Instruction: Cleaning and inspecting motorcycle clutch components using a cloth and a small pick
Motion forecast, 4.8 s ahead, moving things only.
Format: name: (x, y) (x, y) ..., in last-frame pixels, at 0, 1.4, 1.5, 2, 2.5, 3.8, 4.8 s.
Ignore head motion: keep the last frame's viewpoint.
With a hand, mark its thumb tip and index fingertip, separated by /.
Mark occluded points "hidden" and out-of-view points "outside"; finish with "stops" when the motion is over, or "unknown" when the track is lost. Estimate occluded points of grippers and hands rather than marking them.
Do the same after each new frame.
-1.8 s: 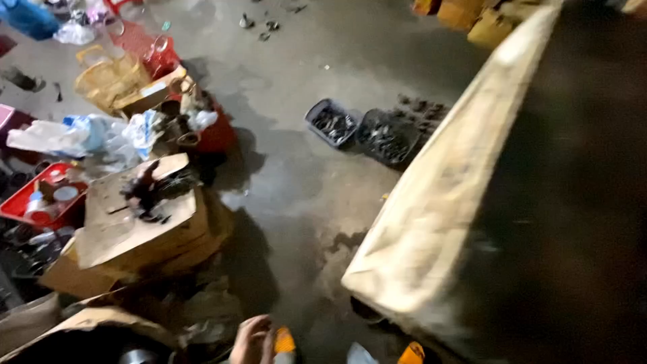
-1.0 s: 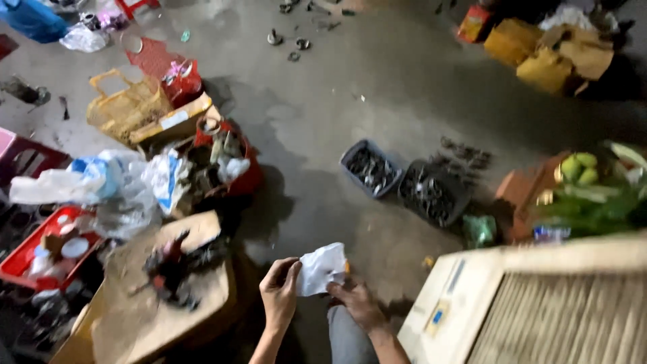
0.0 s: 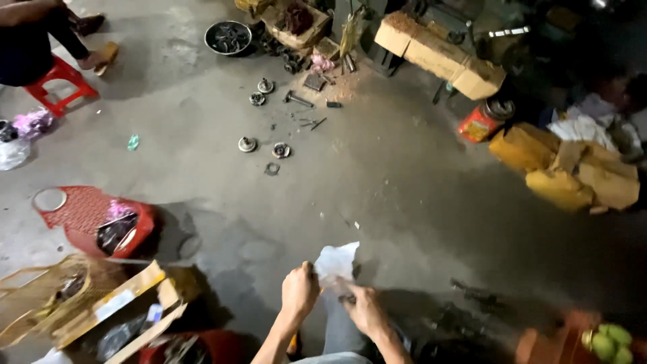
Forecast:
small translucent white plastic bag: (336, 265) (306, 120) (301, 117) (279, 118) (280, 118) (278, 91) (279, 93)
small dark metal bits: hidden (288, 104) (288, 104) (291, 118) (288, 108) hidden hidden
left hand: (311, 276)/(309, 276) (310, 124)/(305, 128) (301, 124)/(299, 124) (278, 122)/(276, 125) (278, 123)/(277, 126) (280, 99)/(280, 99) (287, 99)/(284, 101)
right hand: (350, 304)/(342, 280) (317, 100)/(313, 100) (310, 103)/(305, 102) (292, 117)/(289, 119) (288, 112)/(286, 113) (285, 96)/(281, 94) (288, 99)/(285, 96)

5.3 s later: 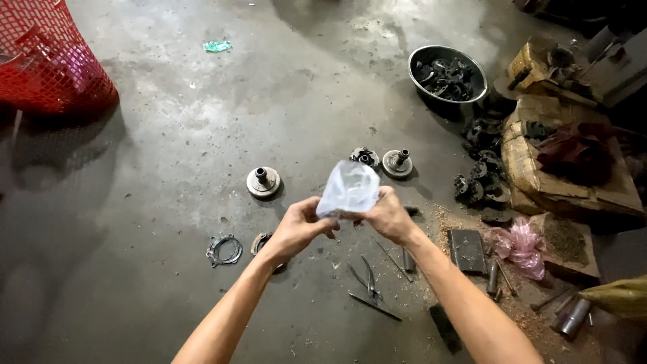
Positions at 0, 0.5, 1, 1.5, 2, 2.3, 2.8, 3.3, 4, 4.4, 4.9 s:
small translucent white plastic bag: (349, 189) (356, 189) (343, 191) (360, 198) (354, 190) (355, 198) (348, 193) (346, 200) (340, 201) (348, 201) (344, 208)
left hand: (340, 225)/(339, 210) (333, 214)/(336, 208) (323, 209)/(326, 203) (336, 216)/(336, 205) (339, 213)/(336, 201) (336, 207)/(335, 200) (335, 208)/(328, 196) (335, 207)/(331, 198) (324, 202)/(322, 207) (338, 211)/(332, 201) (340, 217)/(336, 200)
right hand: (342, 215)/(346, 203) (339, 209)/(343, 201) (330, 216)/(338, 207) (338, 214)/(342, 203) (337, 205)/(345, 199) (340, 211)/(345, 192) (340, 208)/(345, 199) (336, 211)/(341, 195) (326, 218)/(338, 209) (341, 207)/(351, 194) (343, 211)/(354, 204)

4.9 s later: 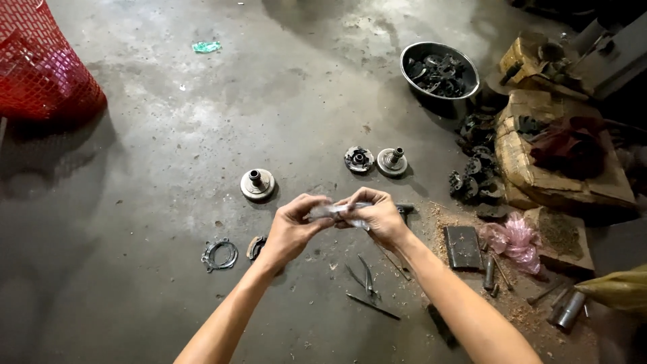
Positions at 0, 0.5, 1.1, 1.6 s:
left hand: (334, 219)/(329, 202) (331, 230)/(332, 197) (324, 216)/(323, 223) (316, 202)/(326, 197)
right hand: (337, 213)/(348, 205) (339, 217)/(338, 206) (333, 213)/(334, 211) (331, 210)/(326, 189)

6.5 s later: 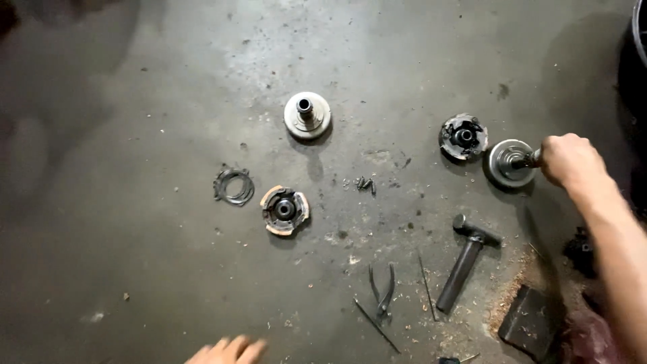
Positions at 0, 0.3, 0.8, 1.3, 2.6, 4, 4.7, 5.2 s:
clutch shoe assembly with tan linings: (285, 210) (285, 210) (300, 229) (303, 239) (303, 233) (312, 237) (308, 222) (306, 224)
dark metal pliers: (382, 297) (382, 297) (367, 281) (372, 293) (399, 291) (369, 194) (360, 185) (332, 250)
small black coil spring: (373, 187) (373, 187) (373, 187) (387, 187) (305, 246) hidden hidden hidden
small black coil spring: (367, 183) (367, 183) (367, 183) (367, 183) (367, 183) (367, 183) (356, 184) (324, 256)
left hand: outside/(262, 347) (232, 301)/(230, 269) (299, 254)/(295, 205) (279, 276)/(282, 257) (304, 249)/(304, 248) (307, 263)/(317, 216) (310, 247)/(314, 237) (313, 261)/(324, 257)
right hand: (552, 158)/(551, 164) (469, 239)/(485, 224) (361, 290)/(362, 291) (380, 186)/(386, 186) (382, 285)/(392, 283) (364, 200)/(365, 188) (360, 192)/(364, 182) (333, 259)/(336, 268)

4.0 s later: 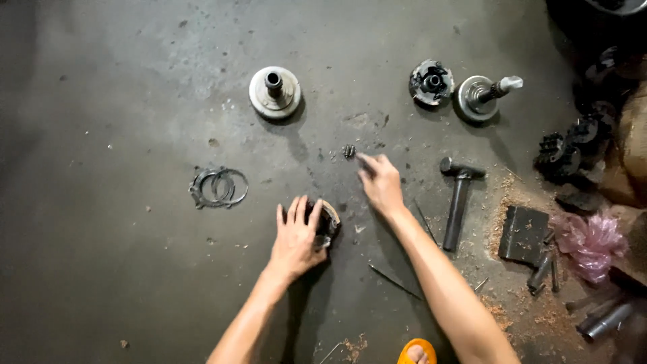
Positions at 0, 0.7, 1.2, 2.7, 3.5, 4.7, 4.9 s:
clutch shoe assembly with tan linings: (317, 222) (313, 208) (312, 211) (310, 207) (314, 199) (312, 195) (311, 195)
dark metal pliers: (366, 164) (351, 158) (348, 228) (355, 180) (355, 182) (359, 197) (357, 197)
small black coil spring: (352, 152) (345, 159) (339, 237) hidden hidden hidden hidden
small black coil spring: (346, 152) (346, 152) (346, 152) (346, 152) (347, 181) hidden hidden
left hand: (320, 250)/(319, 201) (323, 233)/(325, 221) (330, 245)/(341, 238) (302, 227)/(286, 208) (313, 227)/(311, 206) (324, 206)/(320, 202) (321, 206)/(321, 202)
right hand: (359, 172)/(358, 160) (351, 166)/(352, 154) (348, 237)/(353, 246) (340, 182)/(345, 194) (348, 184)/(344, 179) (351, 184)/(343, 192) (338, 179)/(331, 188)

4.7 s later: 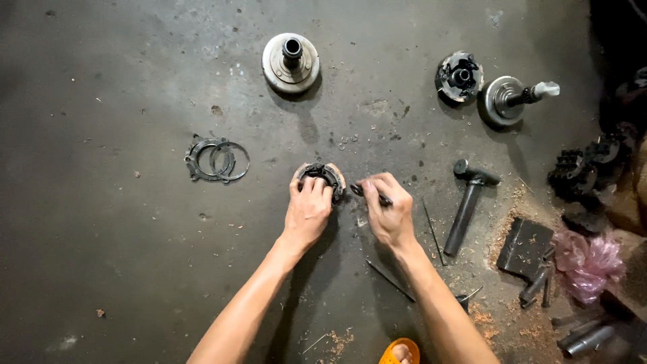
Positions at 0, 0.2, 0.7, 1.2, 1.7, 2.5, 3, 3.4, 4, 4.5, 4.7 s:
clutch shoe assembly with tan linings: (318, 185) (319, 185) (323, 188) (323, 216) (313, 217) (312, 217) (315, 216) (314, 215) (307, 216) (319, 219) (311, 211)
dark metal pliers: (370, 194) (369, 195) (389, 176) (411, 184) stops
thin metal pick: (433, 232) (433, 232) (432, 222) (432, 215) (326, 228) (304, 228) (309, 230) (309, 228) (329, 219) (348, 211) (349, 212)
left hand: (329, 197)/(326, 193) (326, 197)/(328, 194) (332, 222)/(306, 168) (318, 243)/(314, 189) (305, 232)/(292, 196) (301, 224)/(296, 196) (301, 224)/(297, 201) (300, 222)/(297, 201) (297, 214)/(297, 202) (301, 248)/(324, 198) (324, 232)/(294, 198)
right hand: (367, 181)/(356, 188) (355, 174)/(345, 183) (392, 174)/(425, 156) (430, 225)/(441, 222) (341, 229)/(344, 227) (323, 236)/(323, 235) (323, 242)/(321, 237) (320, 240)/(315, 234) (314, 212)/(314, 210) (366, 211)/(368, 213) (371, 219)/(369, 218)

